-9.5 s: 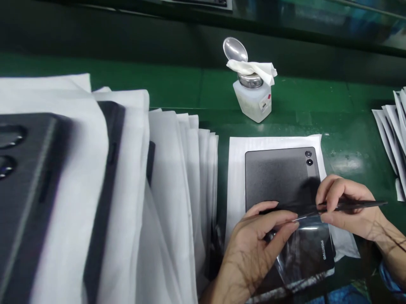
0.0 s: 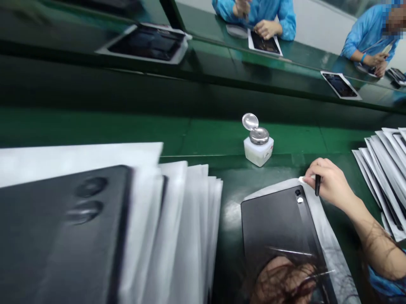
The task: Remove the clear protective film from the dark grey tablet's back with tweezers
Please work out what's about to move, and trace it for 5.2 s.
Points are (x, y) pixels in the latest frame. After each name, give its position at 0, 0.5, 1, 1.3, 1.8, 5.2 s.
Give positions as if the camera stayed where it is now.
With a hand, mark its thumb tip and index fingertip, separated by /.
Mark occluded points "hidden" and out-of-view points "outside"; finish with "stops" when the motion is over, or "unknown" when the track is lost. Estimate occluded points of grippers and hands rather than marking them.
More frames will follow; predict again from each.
black tweezers: (317, 184) (283, 131) (354, 224) (355, 229) (350, 228) (331, 186)
clear plastic film sheet: hidden (284, 249) (290, 251) (290, 255) (289, 254) (288, 250)
white wiping cloth: (306, 180) (263, 133) (267, 131) stops
right hand: (303, 176)/(306, 181) (265, 123)/(266, 130) (338, 242)/(342, 233) (335, 249)/(343, 244) (329, 248)/(339, 243) (316, 186)/(322, 189)

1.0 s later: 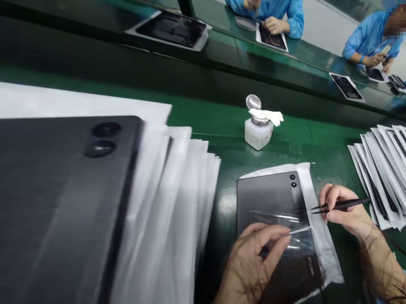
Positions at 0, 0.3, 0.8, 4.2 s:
black tweezers: (341, 205) (342, 211) (338, 211) (323, 174)
right hand: (325, 220)/(330, 214) (322, 228)/(330, 224) (317, 227)/(326, 223) (309, 172)/(315, 176)

